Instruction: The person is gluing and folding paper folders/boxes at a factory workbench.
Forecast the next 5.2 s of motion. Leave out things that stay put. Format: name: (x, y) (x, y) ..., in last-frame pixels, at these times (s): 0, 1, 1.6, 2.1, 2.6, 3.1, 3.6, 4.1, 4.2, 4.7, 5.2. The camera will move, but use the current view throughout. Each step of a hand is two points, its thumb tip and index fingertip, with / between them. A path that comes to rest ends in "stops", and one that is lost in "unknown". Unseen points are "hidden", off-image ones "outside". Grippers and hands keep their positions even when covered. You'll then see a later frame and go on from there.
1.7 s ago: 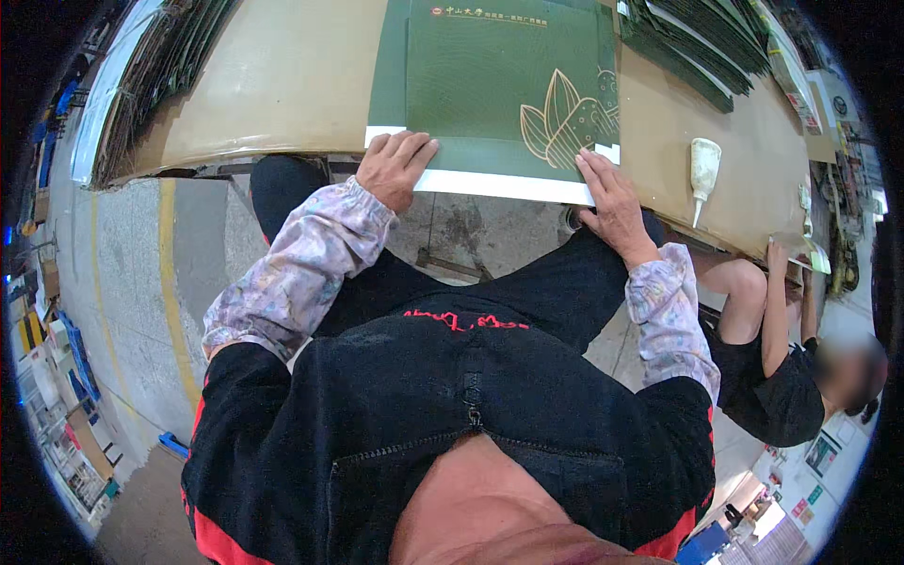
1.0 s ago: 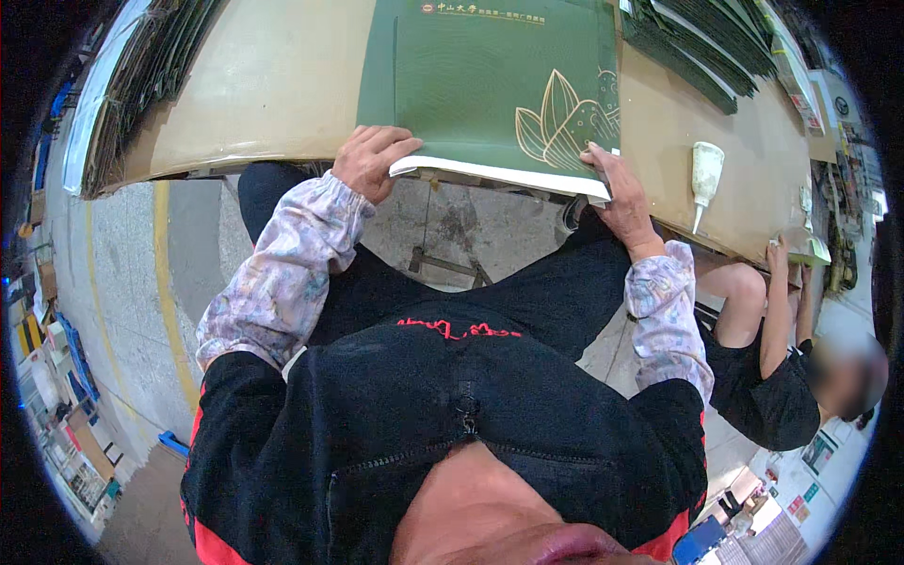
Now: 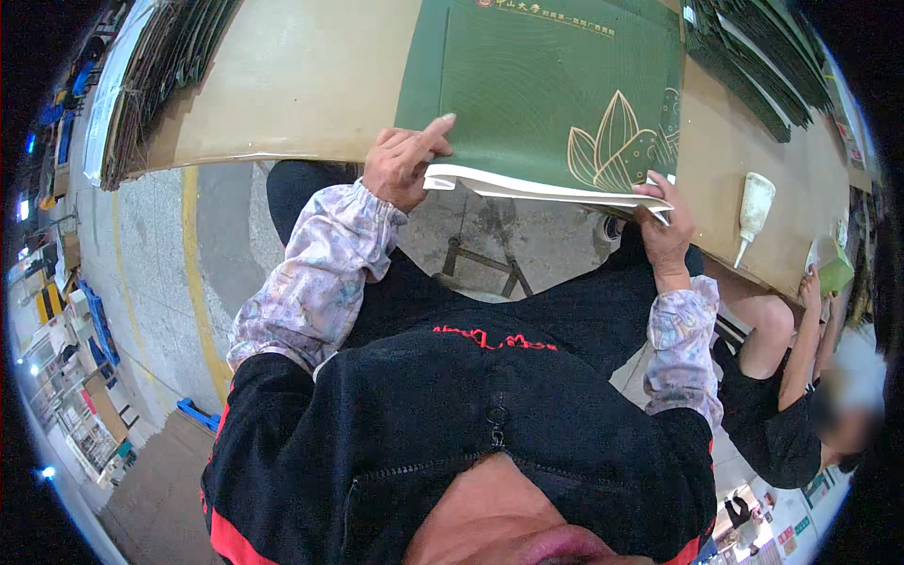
green paper bag with gold lotus print and white flaps: (554, 96) (560, 97) (558, 66) (561, 61) (561, 71) (562, 74) (556, 73) (564, 70) (557, 75) stops
left hand: (441, 167)/(454, 127) (532, 158)/(517, 95) (524, 139)/(510, 78) (513, 80)/(469, 42) (502, 85)/(465, 45) (503, 69)/(460, 52) (504, 73)/(466, 57) (440, 112)/(440, 117) (431, 128)/(442, 136) (444, 155)/(445, 144) (445, 155)/(446, 133)
right hand: (632, 202)/(650, 175) (560, 121)/(551, 78) (596, 100)/(601, 62) (595, 100)/(587, 64) (594, 123)/(588, 75) (592, 116)/(600, 75) (587, 127)/(589, 75) (595, 156)/(591, 130) (583, 169)/(580, 147) (530, 197)/(531, 150) (467, 151)/(462, 138)

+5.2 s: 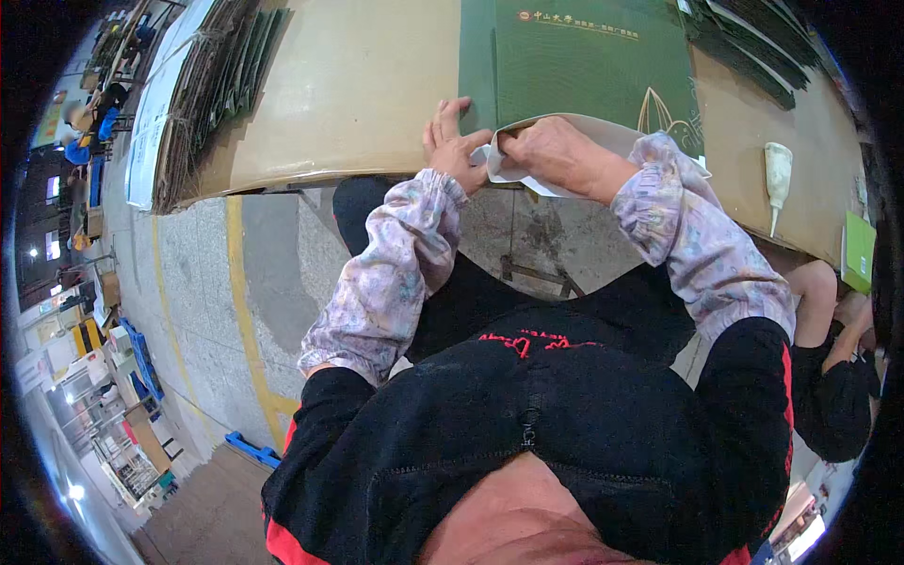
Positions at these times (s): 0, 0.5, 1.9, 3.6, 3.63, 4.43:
green paper bag with gold lotus print and white flaps: (585, 79) (581, 77) (581, 98) (569, 62) (570, 62) (554, 76)
left hand: (496, 163)/(494, 143) (494, 146)/(490, 115) (551, 179)/(535, 120) (636, 153)/(652, 130) (639, 154)/(656, 130) (644, 160)/(657, 138)
right hand: (518, 155)/(512, 144) (514, 150)/(516, 147) (704, 184)/(703, 159) (666, 156)/(665, 136) (668, 159)/(666, 139) (664, 169)/(659, 150)

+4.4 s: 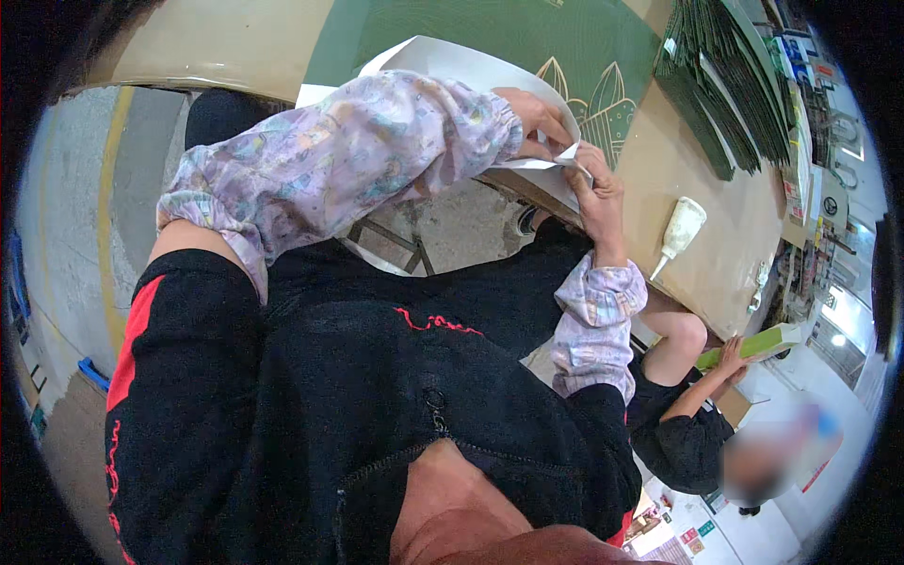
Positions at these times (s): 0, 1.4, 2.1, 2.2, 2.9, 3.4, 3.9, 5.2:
green paper bag with gold lotus print and white flaps: (487, 42) (486, 54) (485, 55) (488, 53) (485, 42) (493, 43) (493, 43) (508, 35)
left hand: (543, 160)/(569, 145) (559, 159)/(564, 156) (552, 163)/(556, 154) (556, 163)/(560, 157) (547, 174)/(550, 165) (549, 164)/(556, 154) (508, 179)/(530, 159) (441, 122)/(428, 55)
right hand: (562, 177)/(564, 156) (565, 178)/(564, 157) (593, 156)/(587, 132) (592, 157)/(587, 132) (581, 155)/(586, 126) (568, 162)/(588, 131) (535, 160)/(570, 124) (499, 142)/(547, 108)

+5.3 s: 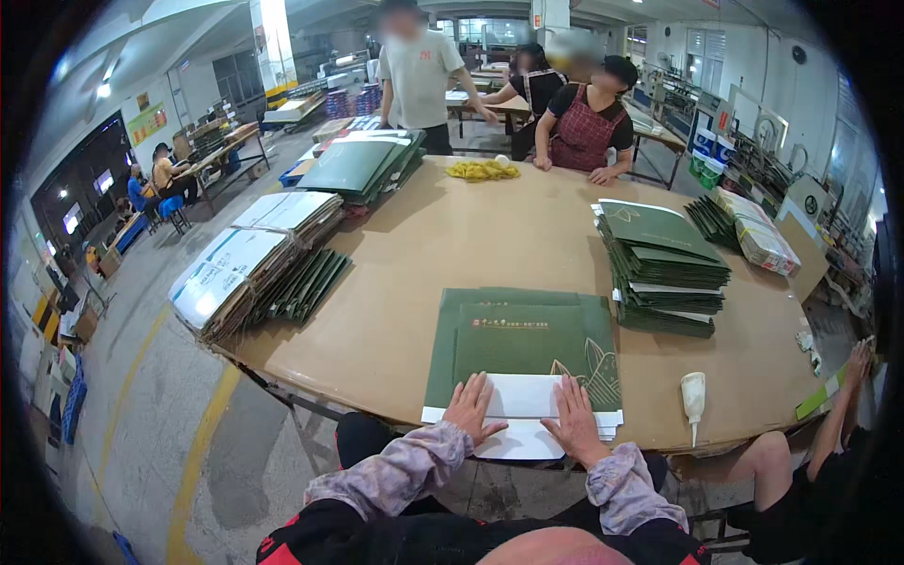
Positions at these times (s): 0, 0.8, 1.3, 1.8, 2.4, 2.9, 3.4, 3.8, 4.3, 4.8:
right hand: (541, 423)/(560, 388) (528, 422)/(545, 387) (526, 422)/(537, 388) (514, 424)/(519, 391) (521, 419)/(526, 388) (519, 415)/(524, 385) (517, 414)/(524, 385) (557, 407)/(568, 376) (575, 399)/(577, 384) (579, 401)/(580, 397)

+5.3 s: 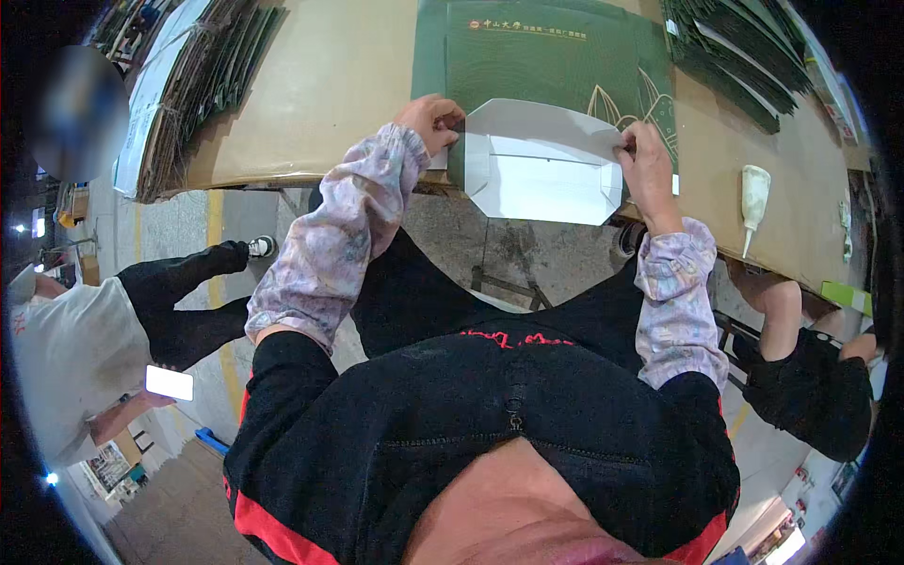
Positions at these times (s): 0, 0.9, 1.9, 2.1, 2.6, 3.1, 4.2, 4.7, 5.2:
left hand: (454, 136)/(458, 121) (463, 138)/(469, 134) (535, 224)/(530, 146) (521, 227)/(513, 148) (488, 232)/(483, 146) (482, 207)/(490, 152) (475, 187)/(479, 170) (491, 176)/(514, 151) (530, 179)/(524, 138)
right hand: (622, 150)/(629, 139) (624, 160)/(624, 153) (531, 210)/(543, 148) (551, 216)/(562, 152) (596, 234)/(611, 164) (625, 210)/(611, 169) (618, 191)/(616, 176) (615, 174)/(629, 172) (604, 164)/(615, 132)

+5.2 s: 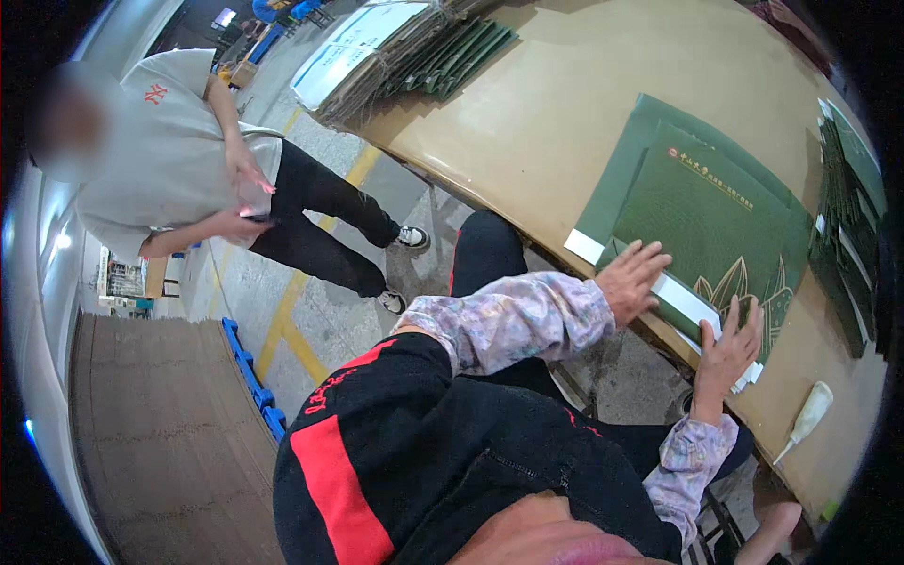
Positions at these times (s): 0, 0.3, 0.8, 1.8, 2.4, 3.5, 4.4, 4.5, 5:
left hand: (648, 304)/(662, 268) (664, 310)/(682, 271) (660, 317)/(683, 279) unknown
right hand: (710, 322)/(732, 298) (679, 293)/(694, 258) (707, 301)/(718, 262) (706, 293)/(716, 257) (705, 294)/(718, 258) (712, 273)/(721, 247) (753, 313)/(775, 291) (799, 351)/(825, 342) (806, 398)/(831, 399)

